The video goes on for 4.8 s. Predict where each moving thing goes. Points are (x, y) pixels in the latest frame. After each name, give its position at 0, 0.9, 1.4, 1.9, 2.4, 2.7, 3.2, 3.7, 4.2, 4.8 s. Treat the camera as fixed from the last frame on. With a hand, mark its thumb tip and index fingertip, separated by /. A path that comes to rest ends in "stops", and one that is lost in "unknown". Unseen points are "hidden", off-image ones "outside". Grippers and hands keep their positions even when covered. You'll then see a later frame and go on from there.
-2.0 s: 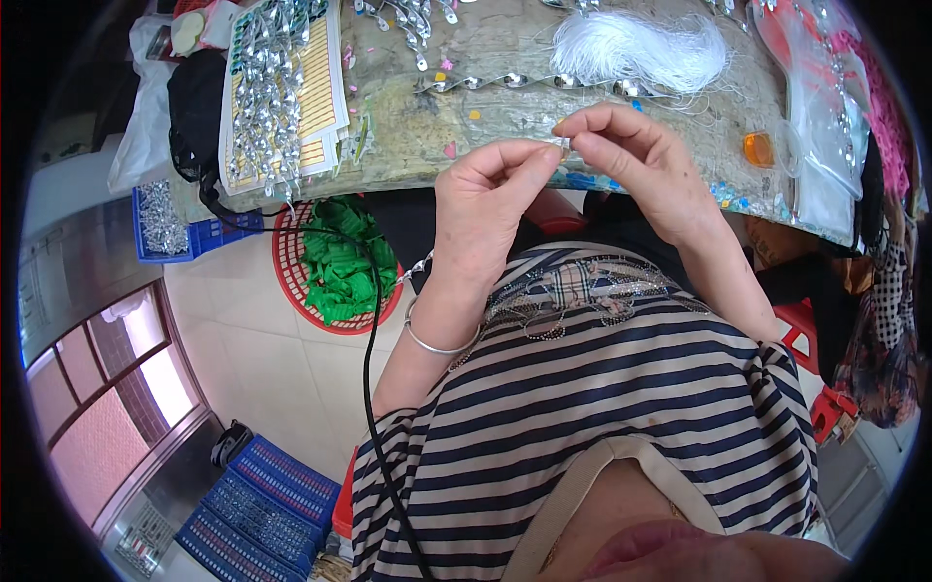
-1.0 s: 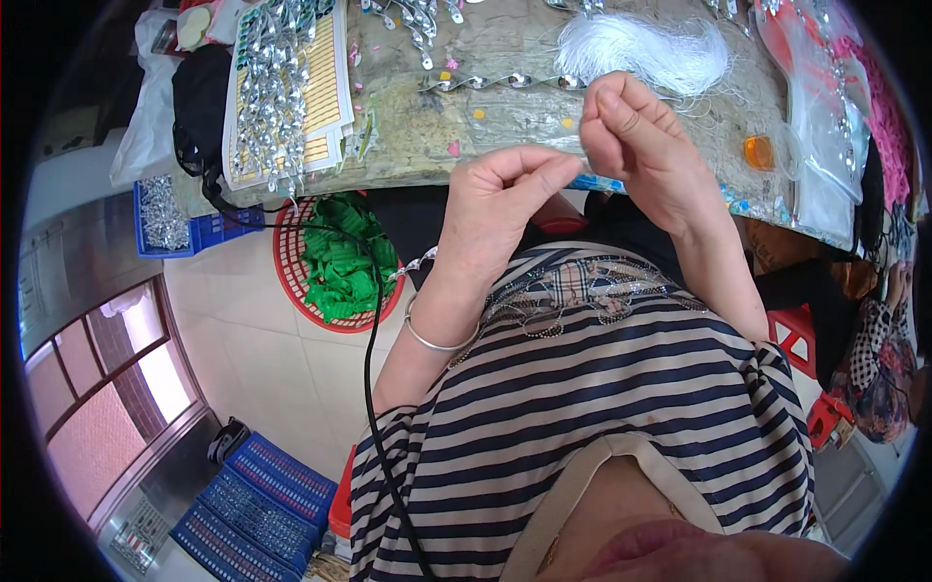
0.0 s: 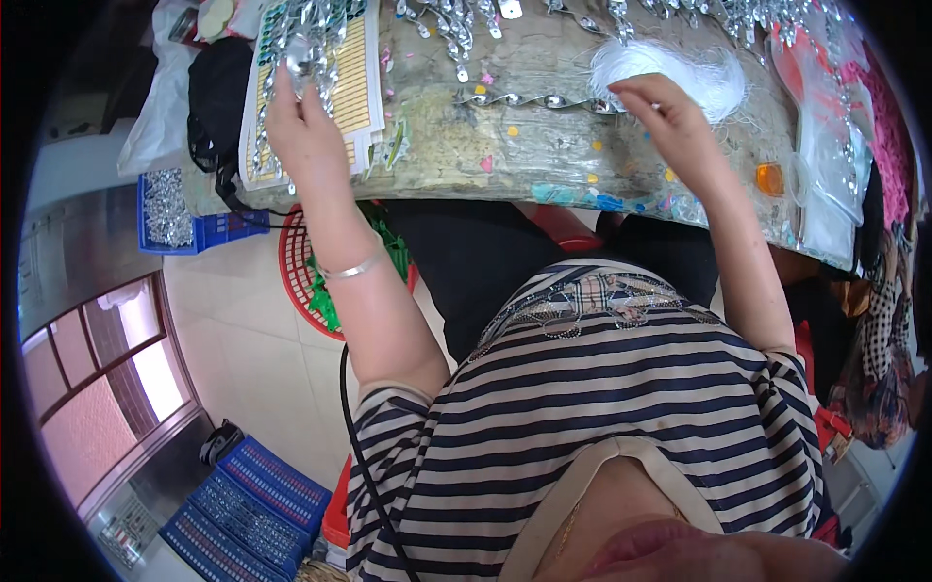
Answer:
twisted silver strip: (561, 102) (683, 88) (595, 127) (570, 128) (555, 119) (584, 74) (517, 125) (554, 121) (577, 102) (606, 118)
white thread: hidden hidden hidden hidden hidden (697, 37) (638, 104) (610, 136) (653, 101) (641, 114)
left hand: (316, 86)/(296, 64) (623, 119)/(606, 85) (570, 161)/(575, 138) (561, 146)/(574, 152) (594, 142)/(592, 117) (636, 100)/(624, 56) (572, 128)/(570, 128) (604, 132)/(602, 134) (578, 110)/(591, 114) (617, 152)/(600, 98)
right hand: (628, 97)/(617, 89) (622, 148)/(604, 127) (663, 34)/(664, 33) (680, 31)/(679, 33) (733, 14)/(729, 9) (730, 35)/(719, 26) (700, 94)/(687, 84) (613, 146)/(603, 128) (675, 113)/(659, 112) (660, 126)/(652, 119)

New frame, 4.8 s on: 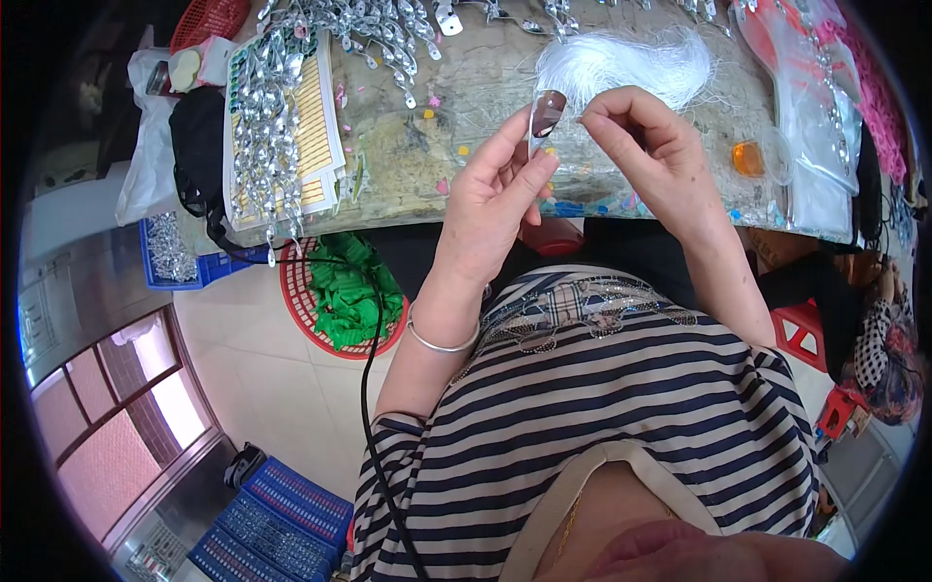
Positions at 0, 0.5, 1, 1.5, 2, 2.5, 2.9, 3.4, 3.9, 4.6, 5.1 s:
twisted silver strip: (542, 128) (538, 127) (541, 135) hidden hidden hidden hidden (398, 308) (407, 298) stops
white thread: (575, 118) (568, 119) (569, 122) (565, 130) (554, 160) (542, 192) (581, 169) (546, 171) (551, 150) (561, 157) (566, 161)
left hand: (555, 162)/(535, 107) (555, 170)/(531, 113) (557, 180)/(535, 121) (556, 194)/(559, 134) (544, 182)/(552, 156) (505, 201)/(510, 193) (485, 223)/(492, 214) (534, 185)/(542, 175) (538, 187)/(547, 178) (541, 194)/(551, 190) (543, 195)/(552, 193)
right hand: (597, 128)/(589, 120) (590, 128)/(586, 126) (588, 129)/(586, 125) (577, 143)/(577, 125) (560, 146)/(552, 147) (581, 182)/(581, 176) (659, 131)/(661, 133) (560, 160)/(561, 151) (558, 165)/(543, 160) (572, 122)/(552, 112) (583, 116)/(561, 113)

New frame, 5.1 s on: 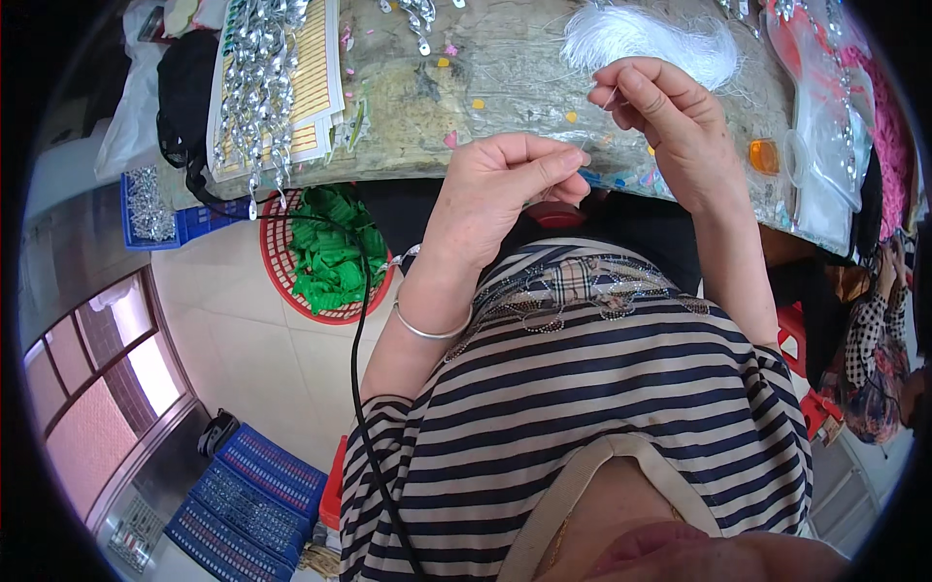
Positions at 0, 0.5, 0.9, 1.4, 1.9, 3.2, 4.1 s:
twisted silver strip: (403, 258) (404, 253) (405, 250) (405, 249) (407, 248) stops
white thread: (600, 124) (578, 141) (576, 143) (573, 148) (570, 162) (582, 134) (589, 144)
right hand: (626, 80)/(600, 74) (598, 140)/(586, 127) (600, 141)/(587, 131) (593, 147)/(582, 139) (586, 157)/(576, 150) (603, 146)/(592, 136) (608, 160)/(596, 130)

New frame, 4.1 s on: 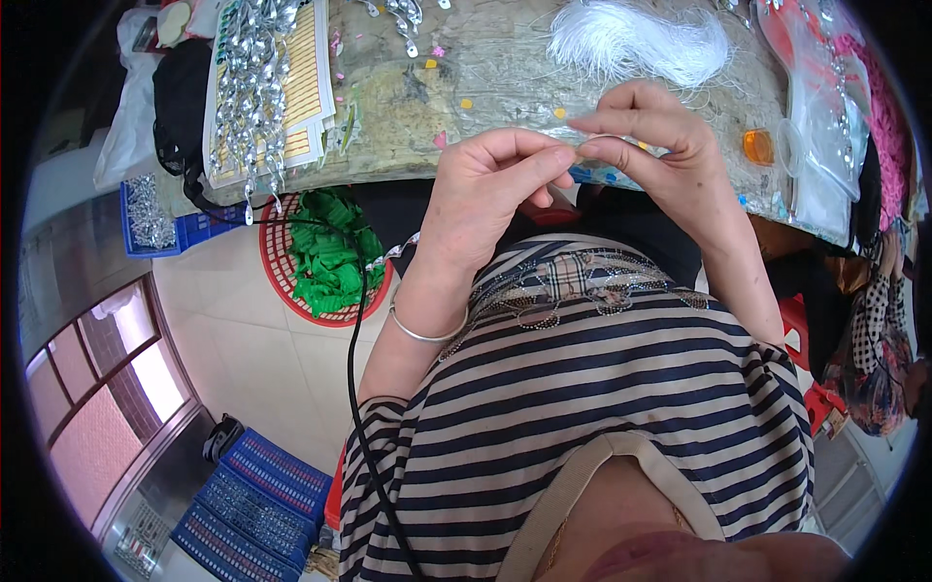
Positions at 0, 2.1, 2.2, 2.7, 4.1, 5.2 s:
white thread: (575, 140) (573, 142) (578, 148) (595, 109) (557, 134) (563, 141)
left hand: (562, 154)/(568, 154) (563, 152)/(566, 151) (564, 154)/(565, 151) (547, 147)/(547, 135) (556, 152)/(558, 148) (553, 150)/(555, 147)
right hand: (596, 155)/(582, 125) (598, 157)/(588, 132) (603, 149)/(605, 136) (640, 111)/(628, 125) (575, 123)/(568, 124) (578, 153)/(582, 139)

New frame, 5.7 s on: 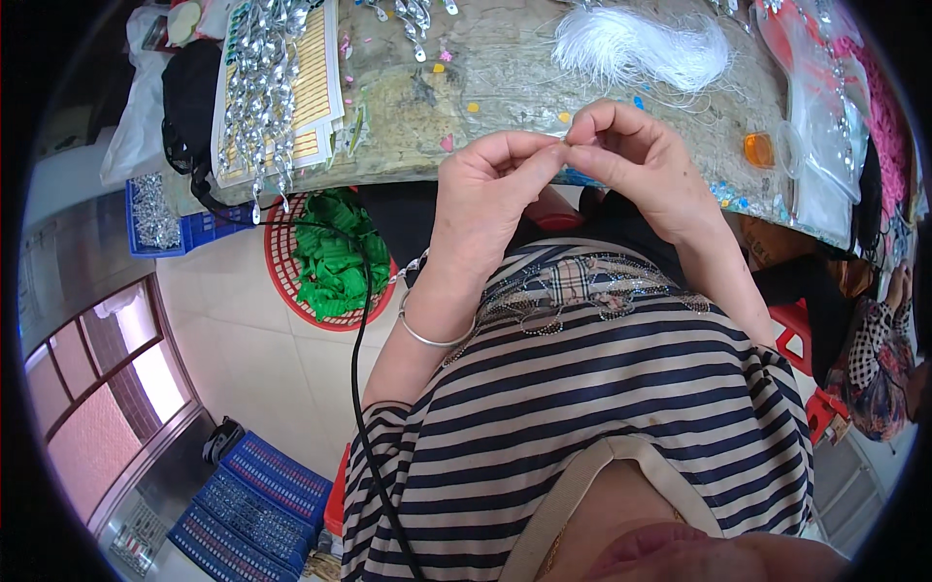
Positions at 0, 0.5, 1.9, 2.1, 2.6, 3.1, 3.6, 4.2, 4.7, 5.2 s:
twisted silver strip: (414, 265) (412, 266) (503, 215) (494, 203) (247, 75) (257, 87) hidden hidden hidden hidden
twisted silver strip: hidden hidden hidden hidden hidden hidden (445, 122) (456, 104) (526, 103) (514, 113)
white thread: (564, 143) (561, 137) (576, 150) (591, 113) hidden hidden hidden hidden hidden hidden
white thread: hidden hidden hidden hidden hidden hidden hidden (543, 90) (602, 94) (587, 131)
left hand: (562, 156)/(565, 147) (558, 158)/(559, 146) (522, 224)/(532, 203) (482, 227)/(490, 198) (268, 83)/(249, 70) (311, 52)/(284, 39) (428, 50)/(447, 55) (460, 110)/(476, 98) (525, 114)/(531, 94) (562, 141)/(566, 143)
right hand: (582, 148)/(573, 142) (574, 170)/(562, 129) (662, 27)/(645, 42) (673, 4)/(651, 12) (467, 3)/(469, 8) (517, 43)/(524, 71) (539, 138)/(540, 137) (560, 86)/(564, 85) (610, 102)/(597, 84) (605, 128)/(595, 114)

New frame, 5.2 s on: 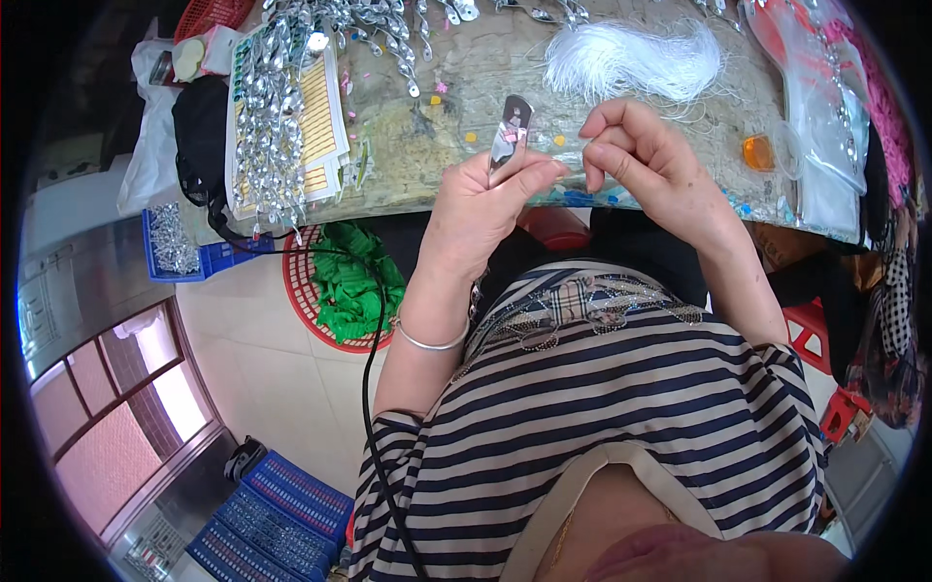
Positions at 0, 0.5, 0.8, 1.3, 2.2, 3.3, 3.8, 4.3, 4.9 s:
twisted silver strip: (505, 145) (519, 130) (536, 138) (539, 143) (539, 142) hidden hidden hidden hidden
white thread: (577, 157) (587, 141) (576, 124) (580, 128) (565, 121) (557, 141) (545, 167) (546, 186) (555, 159)
left hand: (552, 170)/(558, 170) (527, 154)/(550, 162) (524, 153)/(545, 140) (533, 165)/(544, 145) (531, 164)/(545, 148) (550, 195)/(555, 149) (545, 194)/(555, 164) (500, 202)/(506, 189) (521, 188)/(526, 174)
right hand: (593, 154)/(583, 139) (605, 150)/(603, 138) (599, 135)/(603, 124) (599, 125)/(595, 120) (582, 127)/(581, 122) (573, 147)/(570, 137) (550, 157)/(546, 156) (596, 178)/(592, 171) (596, 158)/(593, 158)

